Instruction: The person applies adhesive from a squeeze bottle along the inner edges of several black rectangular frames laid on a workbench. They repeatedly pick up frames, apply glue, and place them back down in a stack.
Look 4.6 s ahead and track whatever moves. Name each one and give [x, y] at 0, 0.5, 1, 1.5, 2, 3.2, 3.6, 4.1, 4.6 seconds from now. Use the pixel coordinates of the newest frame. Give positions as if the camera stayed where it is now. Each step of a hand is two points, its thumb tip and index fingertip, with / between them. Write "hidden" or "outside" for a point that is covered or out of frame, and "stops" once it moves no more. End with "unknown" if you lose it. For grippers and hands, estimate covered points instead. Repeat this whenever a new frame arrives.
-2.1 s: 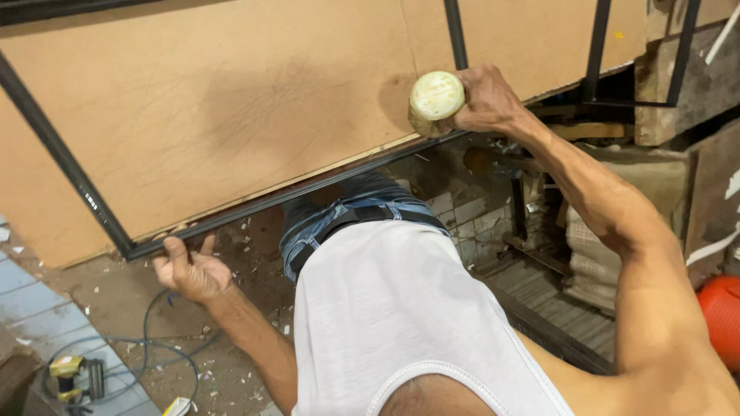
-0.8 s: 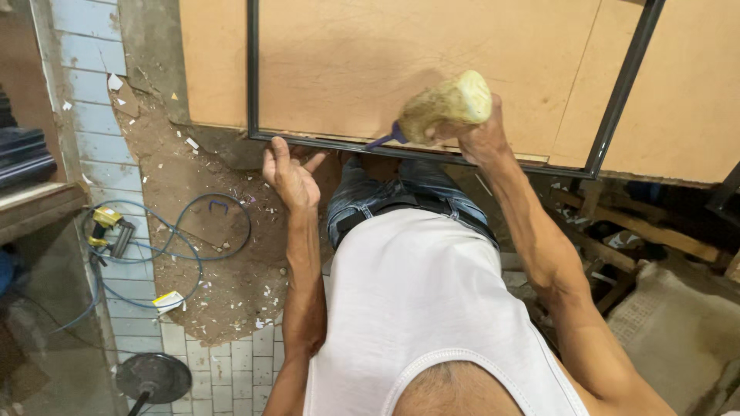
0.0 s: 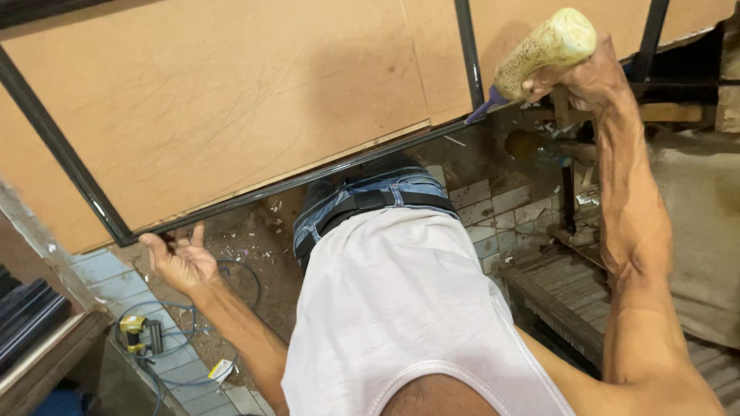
glue squeeze bottle with purple nozzle: [541, 58] [680, 15] [637, 54] [582, 51] [594, 156] outside outside outside outside
black rectangular frame: [249, 87] [252, 83] [244, 37] outside outside outside stops
black rectangular frame: [694, 35] [694, 35] [694, 35] [694, 35] [694, 35] outside [287, 151] [272, 112] [285, 90]
left hand: [142, 236]/[148, 221] [275, 196]/[245, 180] [264, 151]/[243, 143] [263, 72]/[225, 29] [362, 42]/outside [264, 107]/[291, 108] [159, 278]/[167, 261] [168, 249]/[156, 235] [218, 217]/[204, 211]
right hand: [538, 75]/[539, 58] [691, 24]/[670, 2] [647, 52]/[634, 31] [595, 52]/[581, 25] [606, 160]/[592, 139] outside outside outside outside

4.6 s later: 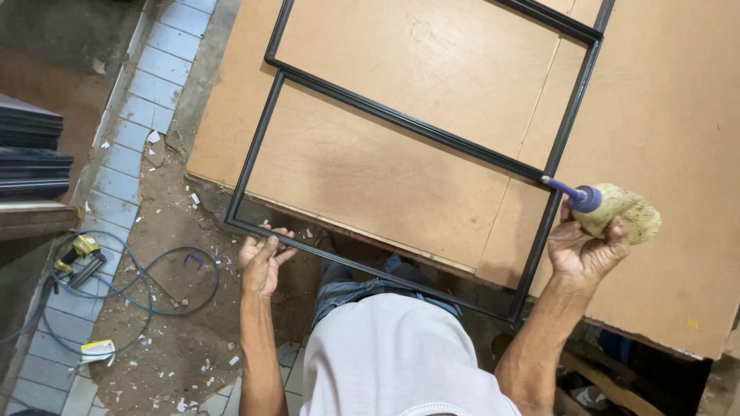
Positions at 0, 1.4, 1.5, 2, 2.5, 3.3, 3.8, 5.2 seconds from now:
glue squeeze bottle with purple nozzle: [613, 213] [313, 159] [307, 163] [313, 149] [344, 34] [433, 151] [592, 200] [523, 245]
black rectangular frame: [393, 196] [358, 174] [358, 174] [364, 168] [367, 174] [373, 180] [371, 184] [366, 186]
left hand: [276, 236]/[268, 224] [314, 226]/[308, 211] [315, 227]/[308, 212] [315, 231]/[310, 218] [313, 234]/[310, 227] [321, 247]/[316, 235] [298, 241]/[294, 229] [305, 244]/[299, 233]
right hand: [614, 218]/[613, 198] [316, 180]/[314, 167] [307, 182]/[307, 171] [307, 162]/[308, 139] [332, 44]/[334, 21] [419, 151]/[435, 123] [571, 195]/[590, 186] [509, 252]/[524, 227]

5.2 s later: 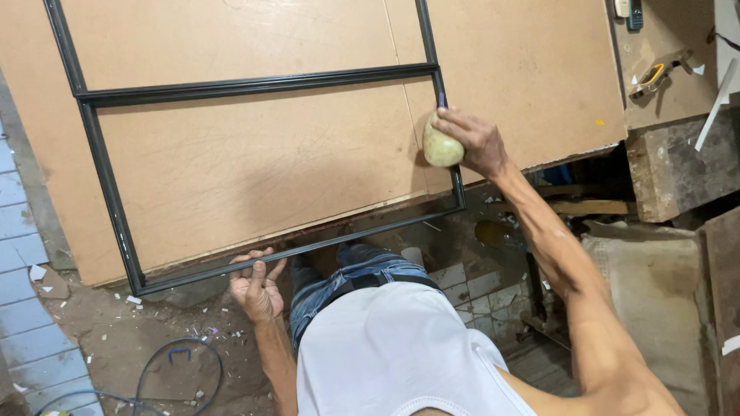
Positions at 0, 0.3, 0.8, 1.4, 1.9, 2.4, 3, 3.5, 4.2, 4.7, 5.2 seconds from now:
glue squeeze bottle with purple nozzle: [443, 139] [443, 132] [464, 206] [121, 239] [370, 200] [496, 171] [503, 120] [493, 120] [492, 119] [497, 122] [499, 124]
black rectangular frame: [243, 25] [243, 25] [243, 25] [243, 25] [243, 25] [243, 25] [243, 25] [243, 25] [243, 25] [243, 25] outside
black rectangular frame: [277, 171] [275, 170] [280, 166] [291, 176] [285, 178] [288, 164] [304, 154] [304, 154] [304, 154] [290, 142] outside
left hand: [261, 262]/[248, 257] [255, 264]/[244, 259] [262, 261]/[247, 256] [237, 260]/[256, 244] [240, 266]/[254, 250] [230, 272]/[241, 255] [268, 242]/[264, 244] [129, 362]/[154, 135] [315, 211]/[288, 162] [322, 216]/[307, 204] [285, 113]/[261, 83]
right hand: [436, 152]/[435, 122] [437, 144]/[437, 116] [457, 216]/[453, 191] [144, 237]/[113, 206] [365, 200]/[358, 184] [494, 178]/[491, 169] [520, 124]/[492, 104] [510, 120]/[482, 99] [505, 119]/[475, 103] [515, 124]/[488, 103] [517, 125]/[493, 103]

